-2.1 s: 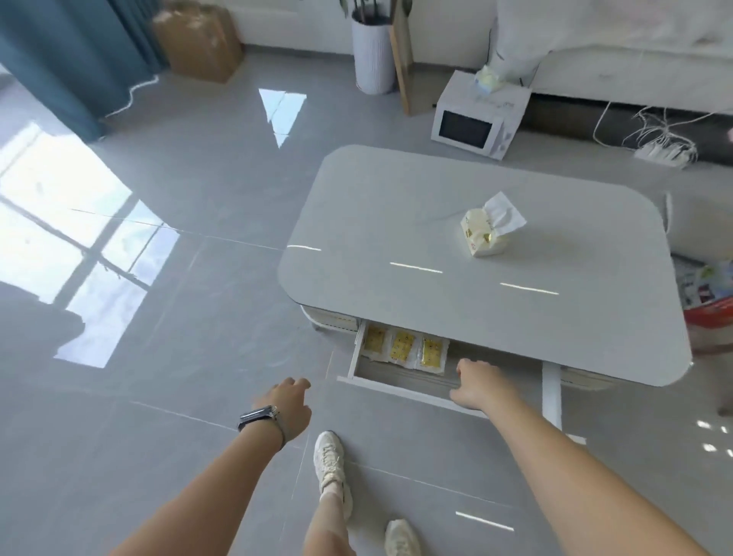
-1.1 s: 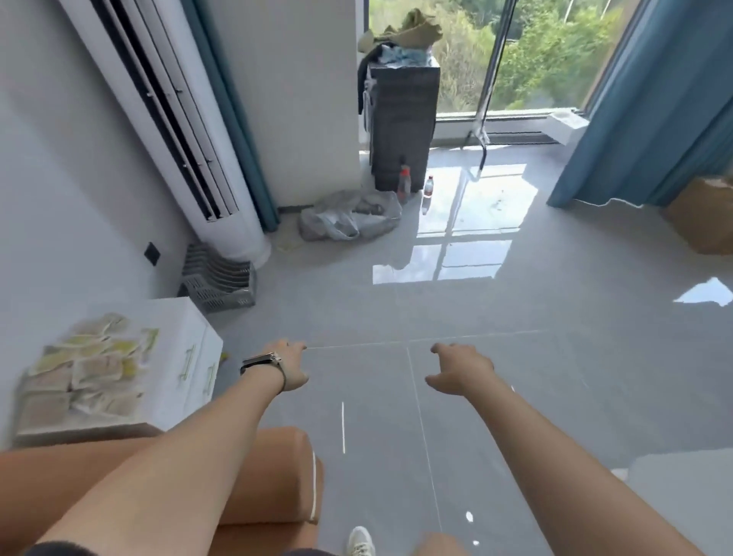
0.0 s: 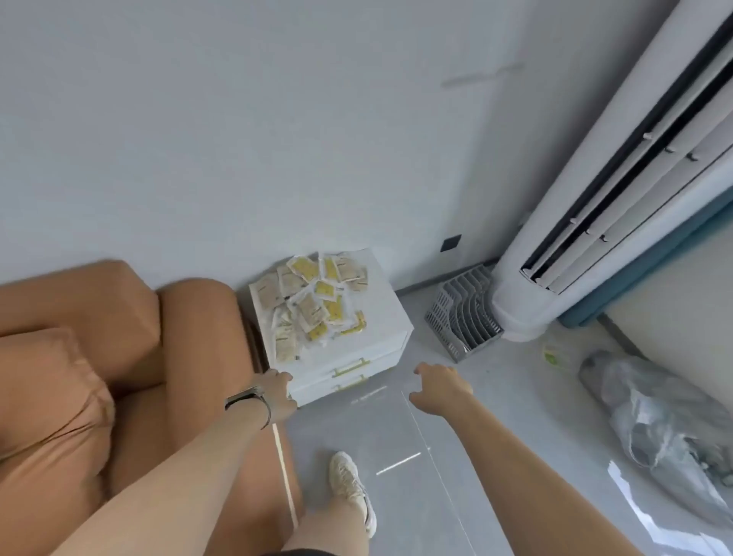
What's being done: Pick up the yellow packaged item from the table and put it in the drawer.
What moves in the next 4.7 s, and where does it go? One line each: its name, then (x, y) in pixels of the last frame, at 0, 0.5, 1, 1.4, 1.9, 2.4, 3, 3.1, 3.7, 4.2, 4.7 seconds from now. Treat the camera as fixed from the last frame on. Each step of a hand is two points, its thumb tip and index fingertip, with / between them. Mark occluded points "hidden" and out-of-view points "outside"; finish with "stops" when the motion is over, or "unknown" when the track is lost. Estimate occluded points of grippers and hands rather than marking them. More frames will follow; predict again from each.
yellow packets in clear wrappers: (309, 310) (309, 310) (309, 310) (305, 307) (294, 293) (275, 320) (292, 340) (294, 339) (273, 314) (287, 300) (282, 310)
left hand: (293, 399)/(290, 373) (312, 339)/(312, 330) (307, 320)/(307, 317) (309, 315)/(297, 319) (303, 289)/(303, 297) (275, 311)/(277, 316) (301, 329)/(291, 347) (303, 333)/(294, 345) (274, 307)/(272, 307) (285, 286)/(282, 291) (281, 297)/(280, 302)
right hand: (416, 390)/(418, 367) (378, 313)/(374, 300) (337, 308)/(336, 307) (313, 308)/(320, 309) (299, 305)/(301, 306) (319, 296)/(313, 286) (339, 295)/(341, 282) (339, 295)/(341, 283) (336, 274)/(338, 266) (296, 273)/(312, 267) (300, 278)/(311, 266)

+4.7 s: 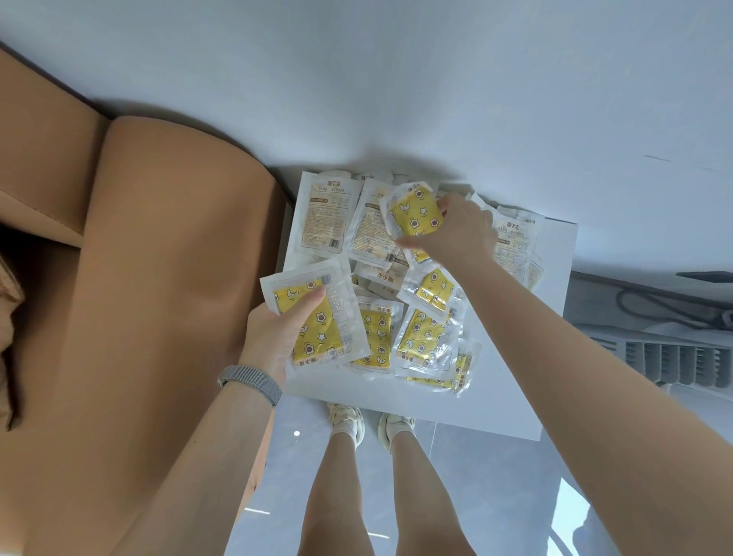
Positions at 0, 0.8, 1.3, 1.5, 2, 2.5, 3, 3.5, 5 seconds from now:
yellow packets in clear wrappers: (313, 320) (338, 321) (360, 299) (324, 275) (341, 280) (342, 290) (342, 300) (360, 316) hidden
yellow packets in clear wrappers: (417, 218) (503, 292) (485, 283) (492, 270) (545, 257) (510, 255) (513, 261) (612, 307) hidden
left hand: (327, 285)/(323, 286) (353, 293)/(348, 286) (373, 281)/(368, 265) (349, 258)/(326, 237) (356, 265)/(350, 247) (358, 273)/(349, 254) (359, 284)/(350, 264) (359, 304)/(364, 281) unknown
right hand: (395, 237)/(435, 210) (507, 276)/(492, 272) (486, 266)/(474, 262) (493, 254)/(480, 249) (540, 245)/(532, 256) (496, 246)/(511, 260) (491, 254)/(523, 262) (595, 294)/(622, 289) unknown

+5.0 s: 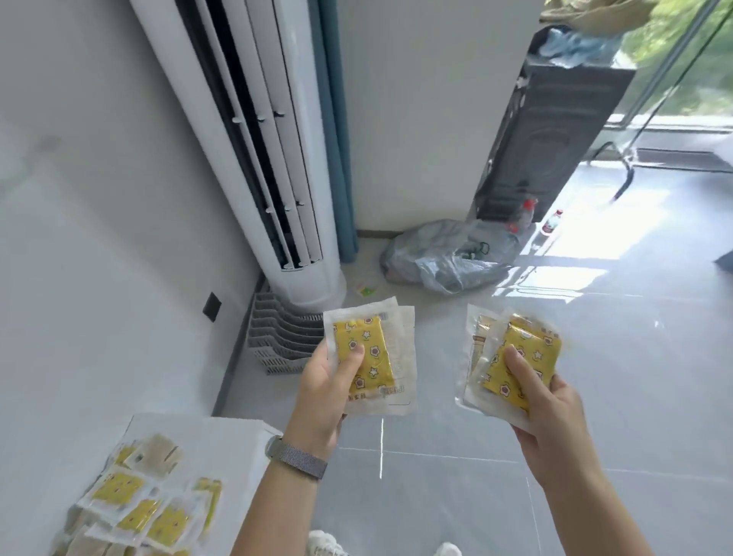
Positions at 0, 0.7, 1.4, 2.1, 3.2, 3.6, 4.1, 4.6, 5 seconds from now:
yellow packets in clear wrappers: (369, 357) outside outside hidden hidden hidden outside outside outside
yellow packets in clear wrappers: (519, 361) outside outside hidden hidden hidden hidden outside outside
left hand: (362, 346)/(365, 334) outside outside unknown
right hand: (506, 353)/(496, 350) outside outside unknown

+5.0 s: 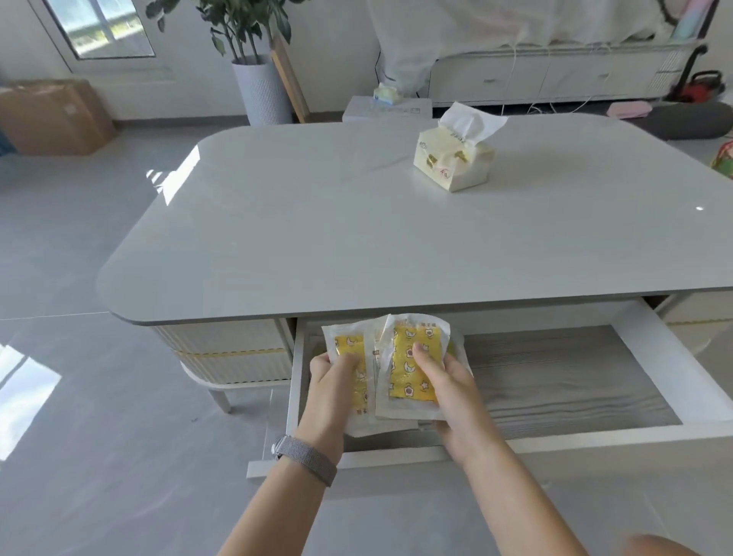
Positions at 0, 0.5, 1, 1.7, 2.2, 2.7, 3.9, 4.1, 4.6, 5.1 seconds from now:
yellow packets in clear wrappers: (356, 374) (392, 364) (384, 373) (422, 364) (497, 360) (493, 365) (489, 359) stops
yellow packets in clear wrappers: (415, 362) (399, 361) (389, 369) (424, 359) (494, 354) (491, 360) stops
left hand: (356, 353)/(352, 357) (402, 340)/(388, 338) (388, 330)/(365, 320) (370, 329)/(337, 306) (381, 406)/(368, 368) (385, 404)/(377, 379) (340, 371)/(350, 342) (293, 348)/(314, 316) unknown
right hand: (409, 343)/(399, 342) (392, 341)/(397, 323) (387, 353)/(403, 320) (418, 360)/(417, 365) (480, 352)/(502, 352) (488, 353)/(510, 367) (456, 347)/(459, 328) (479, 332)/(483, 317) unknown

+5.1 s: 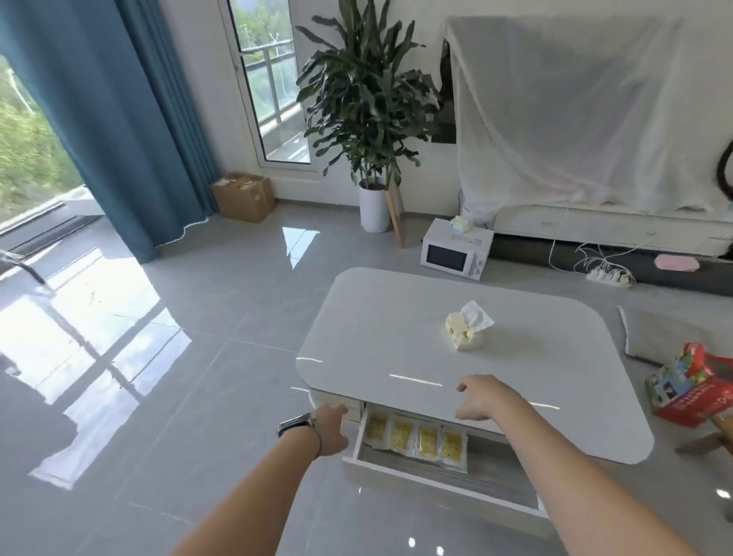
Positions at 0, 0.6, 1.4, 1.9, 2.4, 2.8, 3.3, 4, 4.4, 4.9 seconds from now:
left hand: (345, 437)/(345, 405) (203, 410)/(206, 375) outside outside outside unknown
right hand: (462, 411)/(457, 385) (316, 374)/(322, 346) outside outside outside outside outside outside outside outside

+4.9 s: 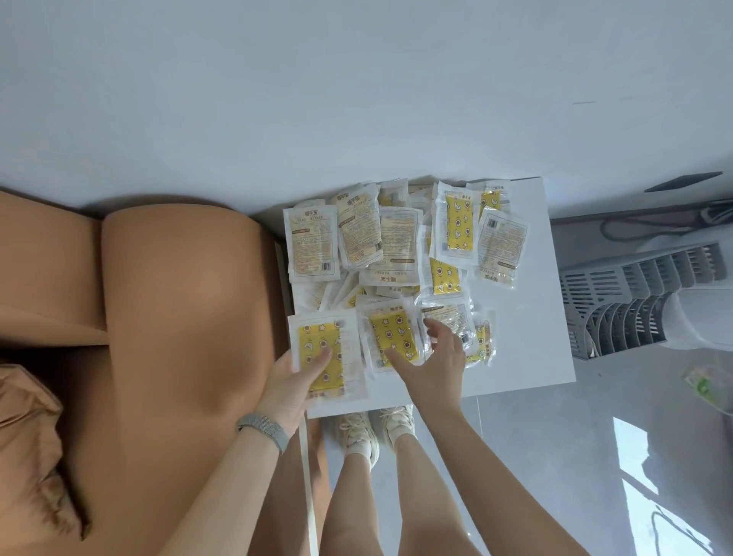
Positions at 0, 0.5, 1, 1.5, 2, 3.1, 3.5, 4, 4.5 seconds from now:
yellow patterned packet: (323, 357) (322, 350) (341, 343) (358, 323) (344, 312) (352, 306) (366, 309) (531, 370) hidden
yellow patterned packet: (393, 335) (387, 332) (407, 321) (366, 316) (350, 308) (356, 303) (370, 307) (548, 370) hidden
yellow packets in clear wrappers: (459, 222) (459, 222) (459, 222) (459, 222) (460, 215) (496, 244) (519, 250) outside hidden
left hand: (338, 347)/(333, 341) (333, 339)/(297, 301) (348, 318)/(360, 318) (364, 299)/(362, 287) (347, 292)/(348, 280) (356, 284)/(355, 272) (371, 290)/(365, 274) (579, 375)/(561, 316) unknown
right hand: (387, 350)/(421, 321) (388, 339)/(412, 317) (415, 318)/(407, 309) (395, 262)/(409, 264) (435, 222)/(477, 207) (477, 241)/(508, 247) (505, 242)/(517, 243) outside unknown

